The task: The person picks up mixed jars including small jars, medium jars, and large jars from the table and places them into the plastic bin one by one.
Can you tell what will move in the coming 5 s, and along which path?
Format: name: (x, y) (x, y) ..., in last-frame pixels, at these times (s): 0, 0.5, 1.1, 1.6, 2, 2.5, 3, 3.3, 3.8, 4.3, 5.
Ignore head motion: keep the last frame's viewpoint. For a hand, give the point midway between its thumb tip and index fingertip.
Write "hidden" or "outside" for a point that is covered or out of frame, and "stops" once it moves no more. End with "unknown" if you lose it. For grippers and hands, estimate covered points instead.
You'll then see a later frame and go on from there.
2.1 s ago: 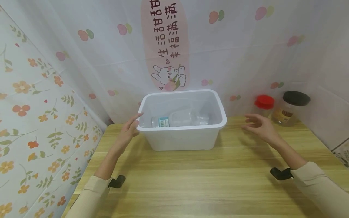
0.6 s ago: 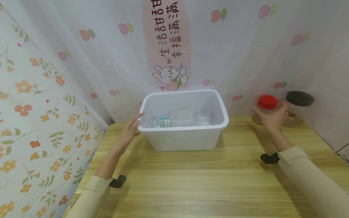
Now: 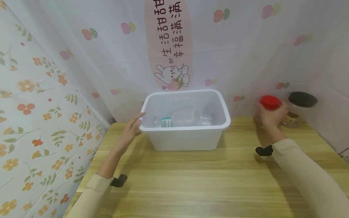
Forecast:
small clear jar with red lid: (267, 110) (267, 111) (265, 116) (264, 118) (264, 119) (264, 119) (263, 120) (261, 119) (256, 118) (253, 117) (251, 116)
right hand: (273, 101) (273, 101) (271, 106) (270, 108) (270, 110) (270, 110) (269, 111) (267, 110) (262, 110) (259, 109) (256, 107)

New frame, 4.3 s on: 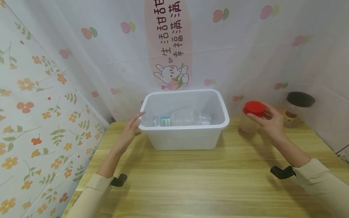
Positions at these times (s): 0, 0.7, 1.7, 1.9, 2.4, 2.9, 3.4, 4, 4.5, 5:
small clear jar with red lid: (252, 117) (250, 115) (246, 109) (245, 108) (243, 105) (240, 102) (239, 95) (236, 88) (230, 84) (224, 82)
right hand: (257, 108) (255, 107) (249, 101) (248, 100) (246, 97) (242, 94) (242, 86) (237, 78) (231, 73) (223, 72)

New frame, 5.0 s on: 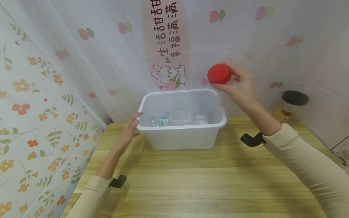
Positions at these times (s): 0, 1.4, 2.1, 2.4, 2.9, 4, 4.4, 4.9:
small clear jar with red lid: (221, 82) (203, 90) (199, 97) (197, 102) stops
right hand: (220, 72) (199, 82) (194, 86) (201, 83) (222, 87) (245, 111) (249, 116) (255, 119)

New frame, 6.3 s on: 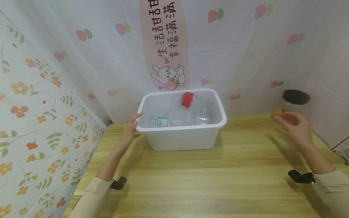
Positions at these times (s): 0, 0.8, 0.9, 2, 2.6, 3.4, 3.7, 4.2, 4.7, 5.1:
large clear jar with black lid and yellow label: (289, 107) (289, 107) (289, 107) (289, 108) (288, 111) (281, 111) (277, 112) (271, 112) (265, 111) (261, 110)
right hand: (282, 117) (301, 102) (301, 101) (300, 96) (301, 100) (293, 99) (288, 100) (279, 99) (275, 99) (271, 98)

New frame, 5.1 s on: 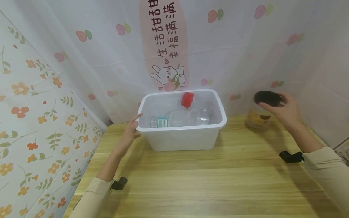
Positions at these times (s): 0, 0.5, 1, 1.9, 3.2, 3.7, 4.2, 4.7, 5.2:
large clear jar with black lid and yellow label: (262, 110) (259, 110) (256, 108) (251, 107) (243, 101) (241, 99) (241, 96) (240, 93) (237, 92)
right hand: (272, 98) (268, 97) (264, 96) (258, 95) (245, 92) (243, 91) (241, 90) (240, 88) (237, 87)

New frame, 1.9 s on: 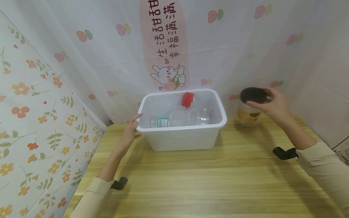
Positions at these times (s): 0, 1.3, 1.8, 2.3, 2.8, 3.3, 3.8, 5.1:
large clear jar with black lid and yellow label: (250, 107) (243, 100) (241, 99) (241, 96) (240, 93) (237, 92) (232, 89) (222, 84)
right hand: (258, 95) (245, 92) (243, 91) (241, 90) (240, 88) (237, 87) (232, 85) (219, 80)

